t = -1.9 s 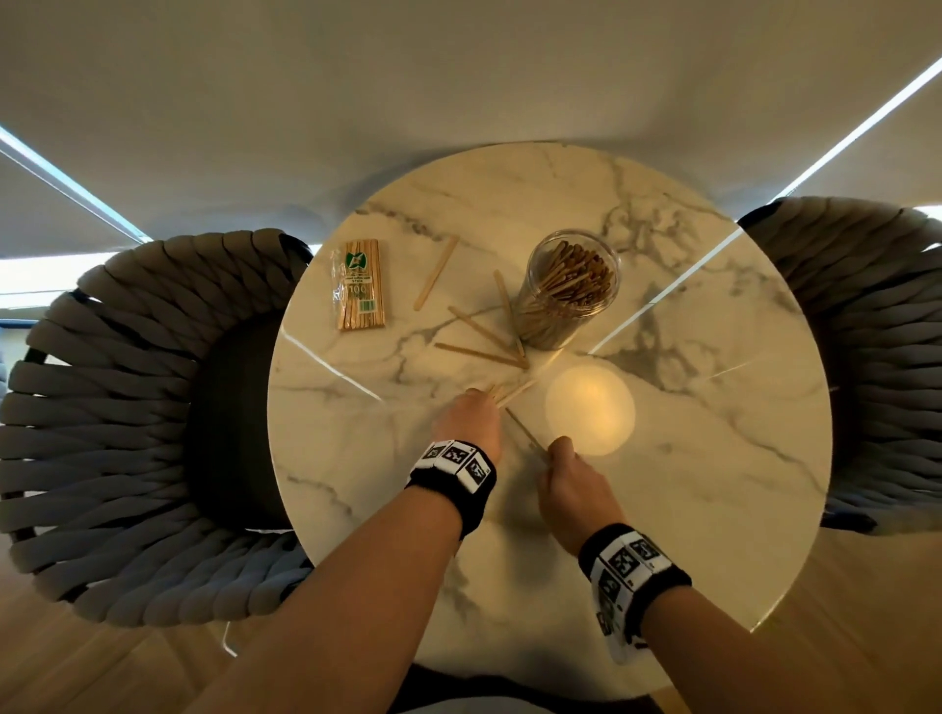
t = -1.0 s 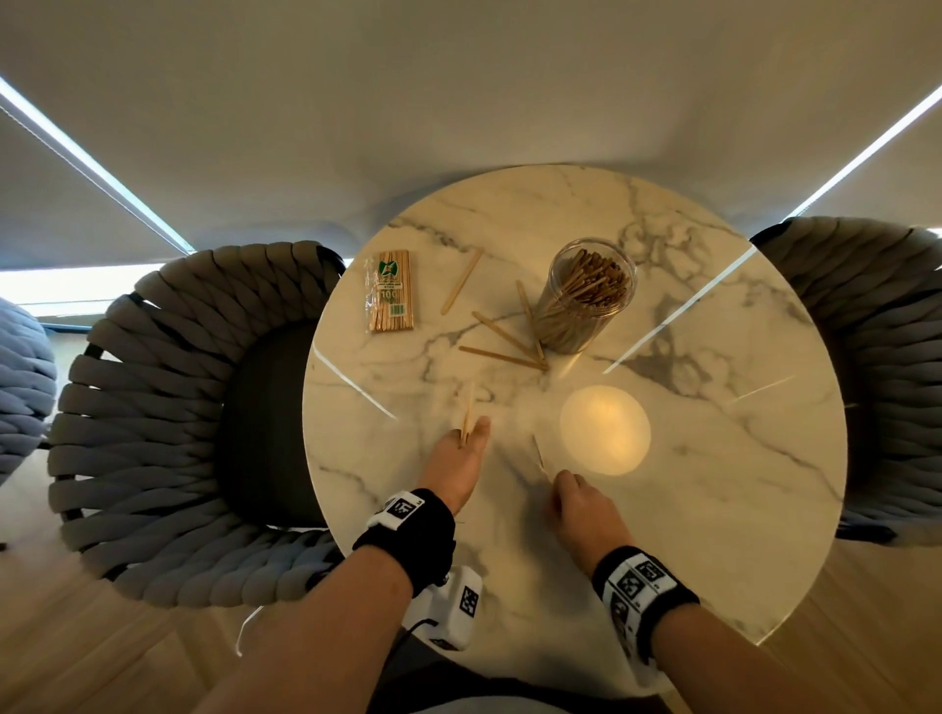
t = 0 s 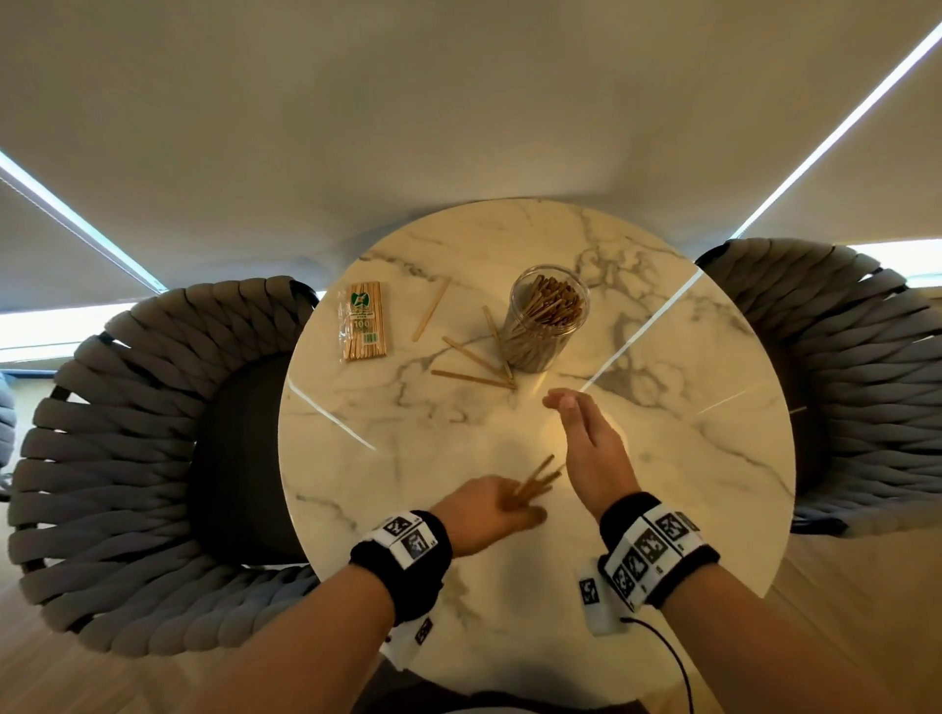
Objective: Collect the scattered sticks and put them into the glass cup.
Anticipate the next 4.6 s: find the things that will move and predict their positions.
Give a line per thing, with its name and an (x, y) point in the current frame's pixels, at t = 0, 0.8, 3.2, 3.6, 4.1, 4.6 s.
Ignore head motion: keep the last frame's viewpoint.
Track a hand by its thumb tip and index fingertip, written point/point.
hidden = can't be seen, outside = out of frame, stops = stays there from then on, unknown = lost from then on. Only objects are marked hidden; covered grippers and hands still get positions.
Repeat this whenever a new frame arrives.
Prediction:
thin wooden sticks: (530, 480) (507, 442) hidden hidden hidden hidden
thin wooden stick: (542, 484) (516, 454) hidden hidden hidden hidden
thin wooden stick: (431, 309) (431, 309) hidden (438, 288) (420, 309) (449, 403)
small bunch of wooden sticks: (478, 361) (478, 361) (478, 361) (473, 355) (472, 376) (495, 403)
left hand: (548, 514)/(518, 527) (486, 378)/(498, 403) unknown
right hand: (565, 402)/(540, 409) (552, 448)/(516, 489) unknown

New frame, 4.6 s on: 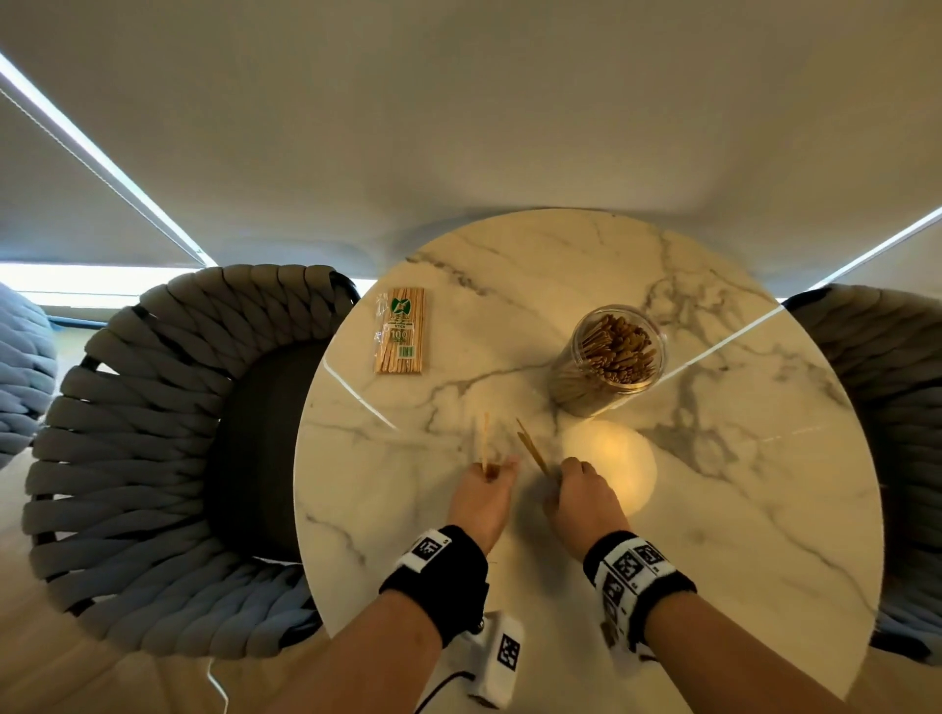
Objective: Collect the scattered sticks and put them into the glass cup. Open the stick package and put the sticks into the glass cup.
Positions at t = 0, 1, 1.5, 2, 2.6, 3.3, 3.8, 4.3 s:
thin wooden stick: (484, 449) (525, 517) (575, 539) hidden hidden hidden hidden hidden
small bunch of wooden sticks: (534, 450) (535, 541) (581, 548) hidden hidden hidden hidden hidden
left hand: (516, 454)/(515, 484) (511, 448)/(517, 501) (577, 508)/(581, 511) unknown
right hand: (555, 493)/(558, 482) (532, 575)/(527, 582) (583, 563)/(591, 603) unknown

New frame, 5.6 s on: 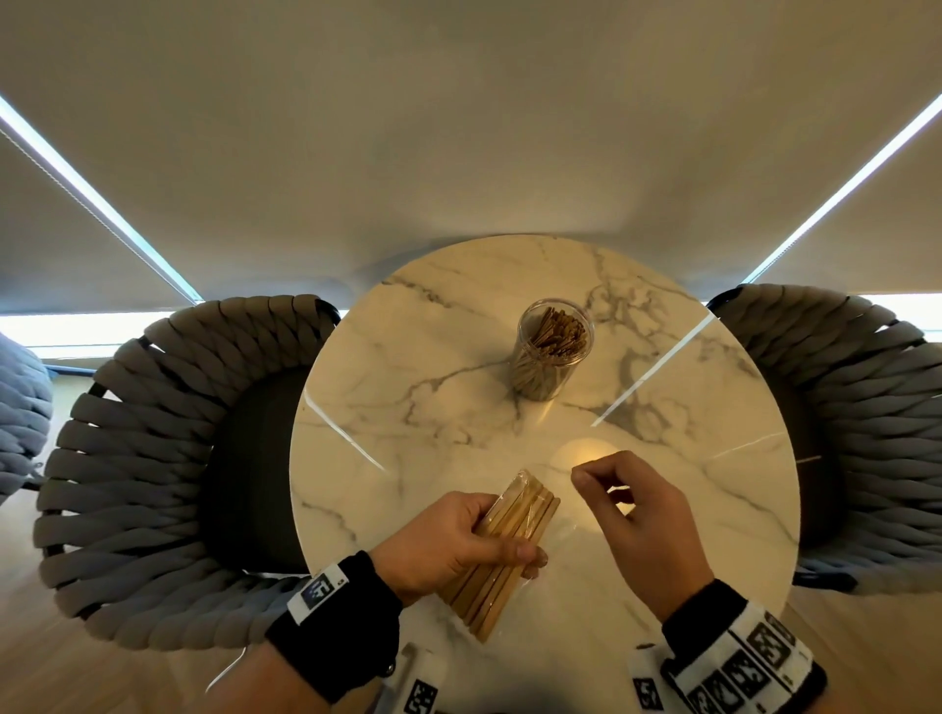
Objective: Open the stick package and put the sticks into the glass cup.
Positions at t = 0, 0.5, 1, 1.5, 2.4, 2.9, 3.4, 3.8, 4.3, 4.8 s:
clear plastic stick package with green label: (500, 555) (505, 554) (532, 457) (593, 454) (535, 451) (442, 468) stops
thick bundle of wooden sticks: hidden hidden (541, 463) (600, 470) (625, 495) (627, 543) (548, 543) (551, 528) (600, 460) (588, 486)
left hand: (533, 554)/(531, 539) (514, 571)/(514, 543) (517, 427)/(512, 416) (628, 425)/(628, 425) (495, 409)/(482, 414) (416, 456)/(382, 441) (594, 549)/(596, 565) (597, 522)/(573, 540) (643, 455)/(629, 454) (575, 402)/(605, 390)
right hand: (581, 481)/(578, 486) (570, 488)/(568, 475) (593, 463)/(571, 465) (618, 461)/(587, 459) (651, 472)/(635, 481) (669, 488)/(664, 532) (570, 436)/(577, 481) (601, 445)/(560, 475) (595, 437)/(559, 446) (597, 455)/(576, 520)

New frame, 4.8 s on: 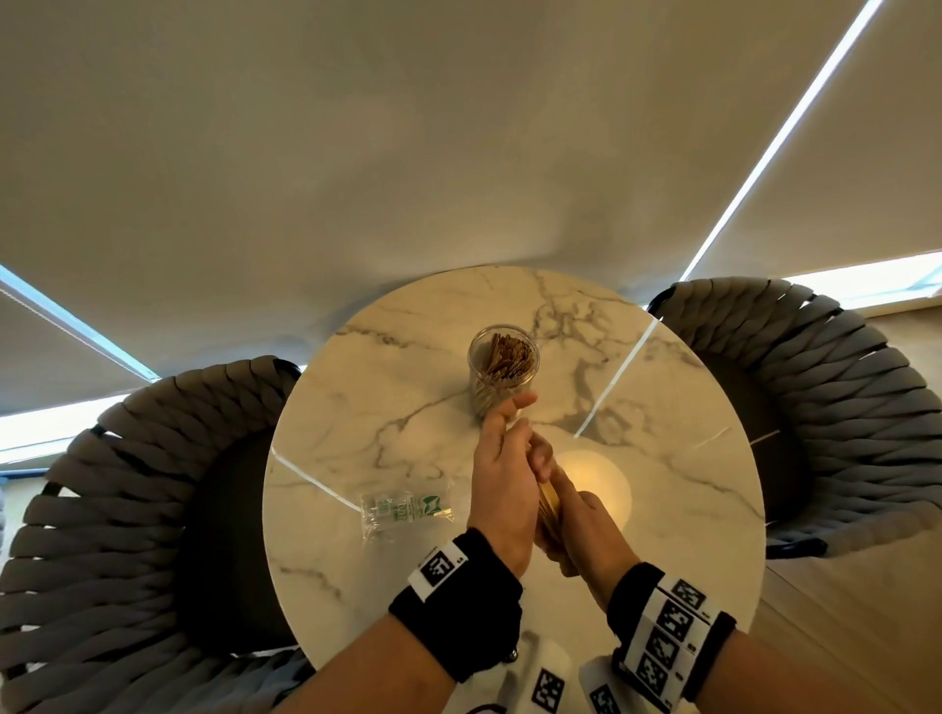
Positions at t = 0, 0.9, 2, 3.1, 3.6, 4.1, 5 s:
thick bundle of wooden sticks: (546, 498) (541, 468) hidden hidden (503, 363) hidden hidden
left hand: (520, 420)/(545, 405) (545, 435)/(542, 437) unknown
right hand: (553, 466)/(542, 533) (563, 467)/(548, 513) unknown

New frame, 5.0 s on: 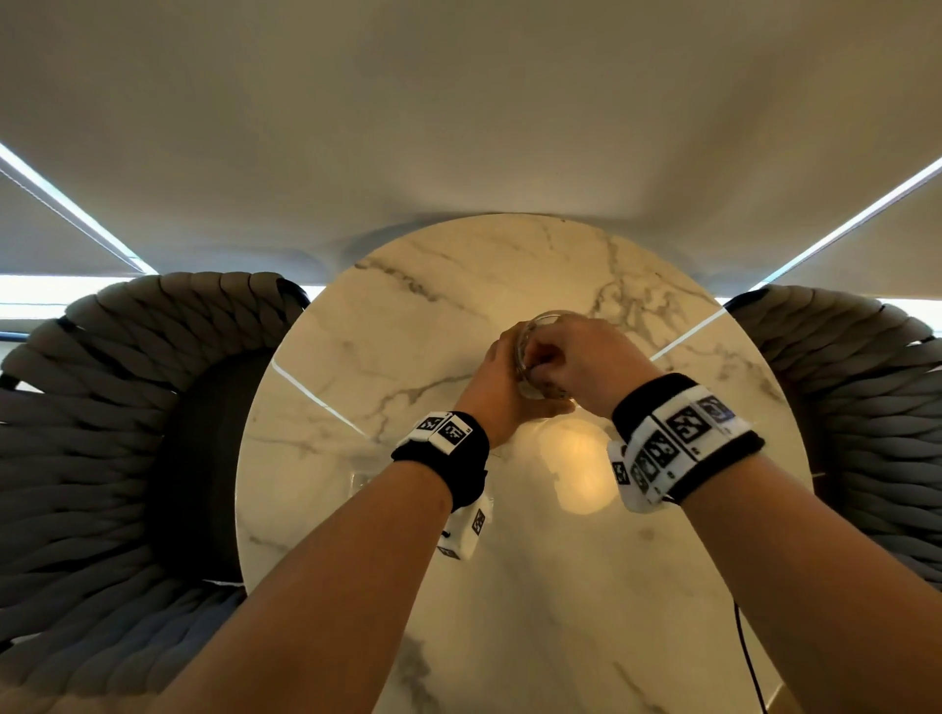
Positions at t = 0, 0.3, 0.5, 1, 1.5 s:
right hand: (542, 370)/(533, 369) (563, 326)/(565, 321) (569, 340)/(560, 331) (551, 333)/(551, 338) (544, 329)/(544, 325)

